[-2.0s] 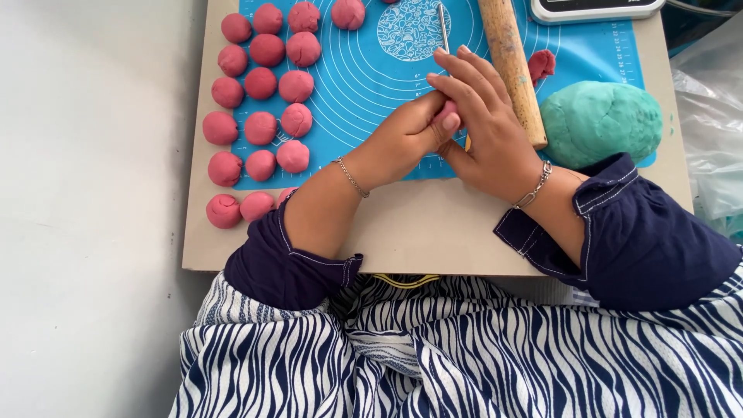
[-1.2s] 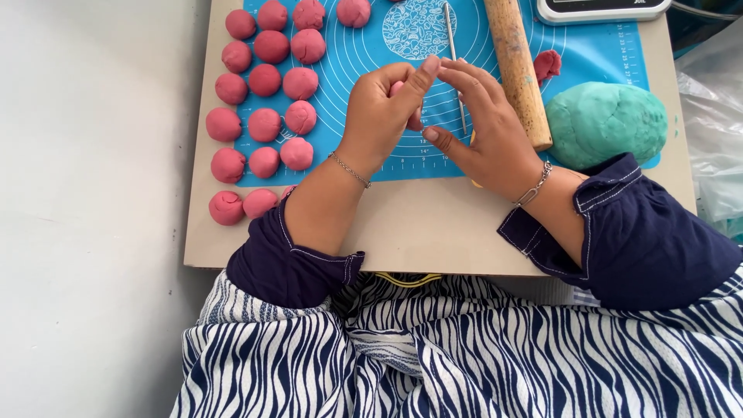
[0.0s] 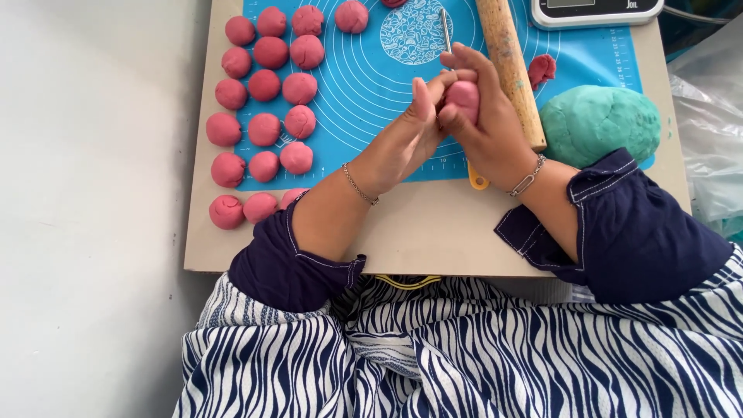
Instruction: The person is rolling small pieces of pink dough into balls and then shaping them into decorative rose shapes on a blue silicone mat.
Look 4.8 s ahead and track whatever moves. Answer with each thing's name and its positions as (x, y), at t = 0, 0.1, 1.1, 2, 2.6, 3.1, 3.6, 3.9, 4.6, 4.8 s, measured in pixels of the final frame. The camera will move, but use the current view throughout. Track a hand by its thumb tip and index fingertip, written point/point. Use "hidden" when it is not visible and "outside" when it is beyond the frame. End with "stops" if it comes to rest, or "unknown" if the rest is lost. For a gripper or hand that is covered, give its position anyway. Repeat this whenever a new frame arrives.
pink dough ball: (462, 101) (469, 95) (458, 111) (469, 114) (462, 108) (455, 113) (455, 91) (450, 98) (451, 114) (440, 102)
left hand: (417, 81)/(483, 74) (424, 85)/(472, 63) (439, 90)/(442, 113) (432, 126)/(461, 106) (465, 130)/(453, 62) (474, 137)/(457, 74) (448, 92)/(461, 84) (455, 105)/(459, 74) (456, 108)/(463, 104) (440, 85)/(453, 83)
right hand: (443, 109)/(455, 49) (455, 89)/(453, 50) (461, 113)/(440, 114) (467, 100)/(460, 116) (449, 109)/(449, 88) (458, 97)/(447, 108) (467, 98)/(455, 44) (453, 116)/(445, 65) (428, 138)/(431, 79) (428, 131)/(436, 68)

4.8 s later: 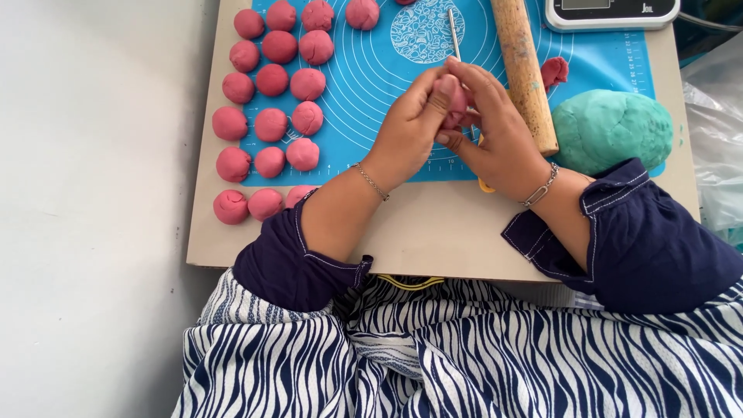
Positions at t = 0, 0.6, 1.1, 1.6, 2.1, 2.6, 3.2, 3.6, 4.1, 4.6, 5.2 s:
pink dough ball: (453, 102) (458, 137) (452, 97) (452, 112) (446, 98) (420, 96) (457, 95) (448, 115) (436, 112) (416, 112) (465, 101)
left hand: (454, 85)/(466, 84) (456, 116)/(474, 121) (478, 108)/(472, 64) (439, 102)/(466, 98) (463, 92)/(473, 78) (419, 63)/(427, 85) (461, 91)/(476, 80) (441, 103)/(458, 106) (465, 84)/(469, 93) (428, 66)/(429, 109) (478, 117)/(469, 55)
right hand: (439, 132)/(450, 67) (420, 151)/(424, 103) (424, 152)/(455, 64) (427, 161)/(449, 69) (432, 151)/(463, 59) (426, 159)/(454, 62) (435, 132)/(456, 61) (437, 126)/(440, 70) (422, 130)/(439, 72) (412, 159)/(437, 73) (454, 115)/(474, 51)

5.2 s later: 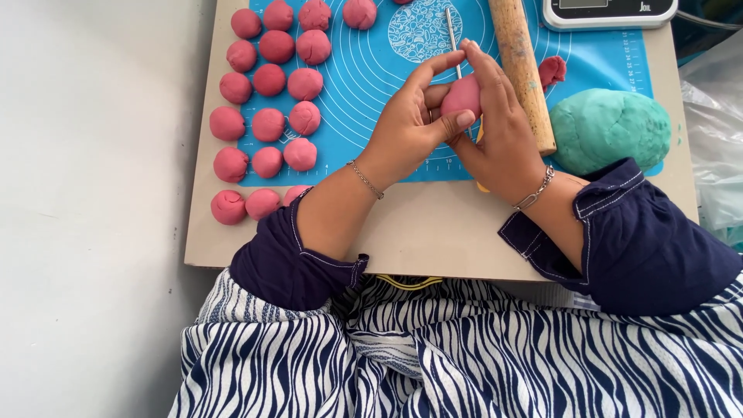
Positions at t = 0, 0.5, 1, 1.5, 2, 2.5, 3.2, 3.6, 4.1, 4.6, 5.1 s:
pink dough ball: (461, 101) (470, 97) (467, 95) (434, 102) (442, 127) (435, 125) (467, 93) (463, 95) (464, 107) (463, 87) (457, 108)
left hand: (473, 117)/(464, 55) (478, 117)/(461, 62) (477, 123)/(469, 48) (418, 62)/(469, 64) (453, 83)/(451, 117) (434, 74)/(442, 89) (470, 102)/(476, 65) (463, 100)/(465, 60) (457, 94)/(465, 85) (456, 93)/(462, 52) (441, 100)/(436, 106)
right hand: (449, 115)/(469, 51) (472, 97)/(473, 74) (460, 108)/(465, 72) (430, 138)/(449, 64) (428, 142)/(440, 74) (426, 148)/(449, 72) (474, 95)/(466, 59) (466, 107)/(459, 73) (471, 90)/(465, 96) (468, 99)/(460, 64) (458, 121)/(457, 106)

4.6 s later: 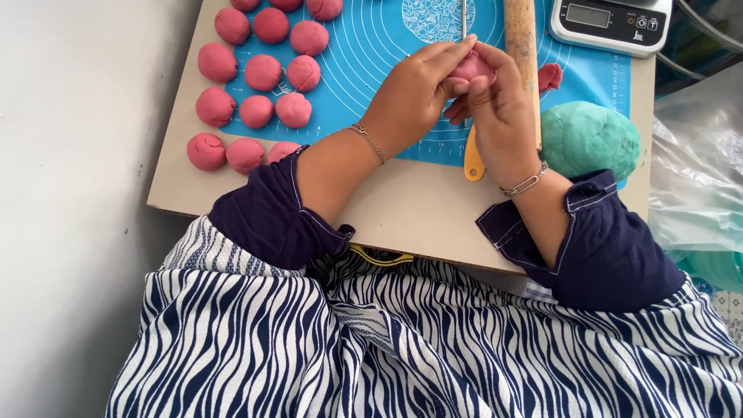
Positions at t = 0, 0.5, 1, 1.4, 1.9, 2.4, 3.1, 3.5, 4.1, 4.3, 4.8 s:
pink dough ball: (471, 72) (461, 92) (476, 73) (474, 79) (452, 98) (462, 83) (454, 108) (452, 99) (454, 108) (448, 113) (426, 95)
left hand: (462, 77)/(476, 37) (447, 81)/(441, 85) (457, 56)/(473, 53) (472, 87)/(470, 50) (462, 91)/(461, 77) (466, 71)/(469, 83) (469, 82)/(477, 86) (463, 65)/(466, 95) (473, 73)/(446, 114) (459, 78)/(461, 102) (442, 43)/(432, 101)
right hand: (477, 82)/(472, 48) (459, 105)/(461, 90) (493, 76)/(481, 64) (491, 76)/(484, 45) (460, 94)/(449, 74) (456, 96)/(473, 40) (465, 98)/(450, 49) (427, 112)/(461, 42) (429, 107)/(463, 43) (414, 126)/(461, 38) (417, 123)/(454, 50)

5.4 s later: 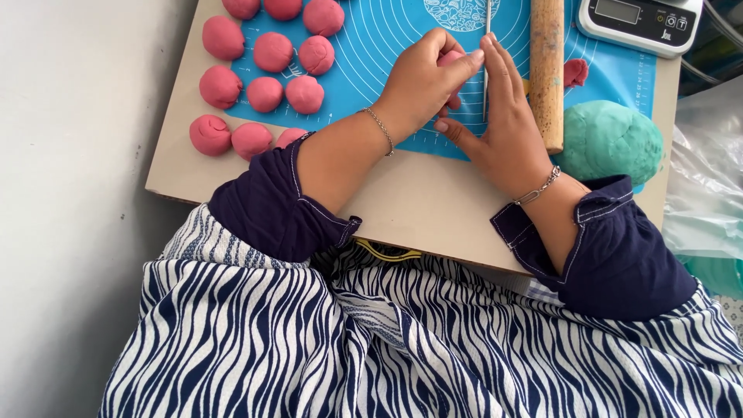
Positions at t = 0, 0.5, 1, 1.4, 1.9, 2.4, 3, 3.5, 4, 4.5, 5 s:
pink dough ball: (449, 67) (449, 58) (462, 75) (472, 88) (476, 71) (482, 75) (499, 74) (497, 76) (446, 31) (458, 44) (473, 83)
left hand: (480, 54)/(458, 68) (472, 37)/(443, 72) (465, 34)/(452, 86) (484, 52)/(492, 66) (492, 80)/(473, 6) (493, 99)/(480, 1) (508, 78)/(511, 53) (501, 91)/(517, 37) (487, 43)/outside (497, 60)/(471, 43) (489, 97)/(480, 92)
right hand: (438, 121)/(486, 43) (434, 123)/(464, 51) (430, 128)/(457, 56) (449, 113)/(483, 40) (473, 82)/(482, 36) (469, 92)/(488, 34) (489, 74)/(513, 29) (498, 92)/(523, 19) (465, 93)/(473, 65) (469, 89)/(473, 73) (457, 122)/(486, 42)

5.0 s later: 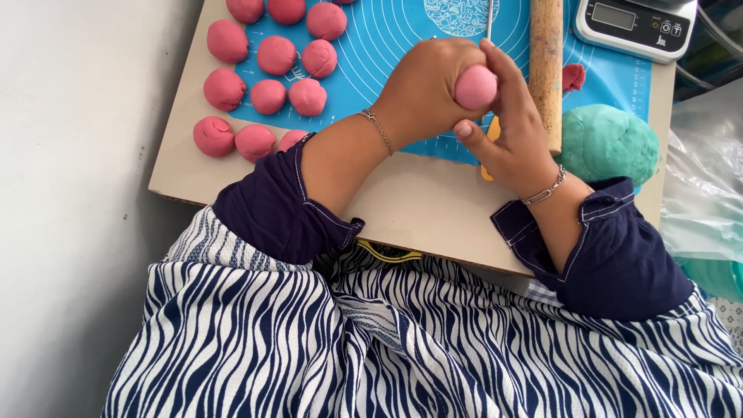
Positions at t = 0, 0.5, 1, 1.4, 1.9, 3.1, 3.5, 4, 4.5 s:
pink dough ball: (475, 87) (482, 119) (508, 111) (503, 108) (476, 105) (422, 138) (422, 153) (417, 133) (411, 112)
left hand: (490, 100)/(481, 95) (488, 132)/(510, 40) (506, 143)/(533, 94) (517, 126)/(524, 95) (454, 106)/(485, 45) (401, 184)/(383, 135) (401, 187)/(379, 135) (397, 186)/(367, 129) (396, 182)/(369, 128)
right hand: (459, 125)/(488, 47) (468, 149)/(500, 39) (543, 69)/(502, 40) (531, 76)/(495, 43) (488, 107)/(480, 57) (416, 152)/(397, 119) (421, 158)/(401, 128) (411, 151)/(389, 117) (433, 87)/(422, 57)

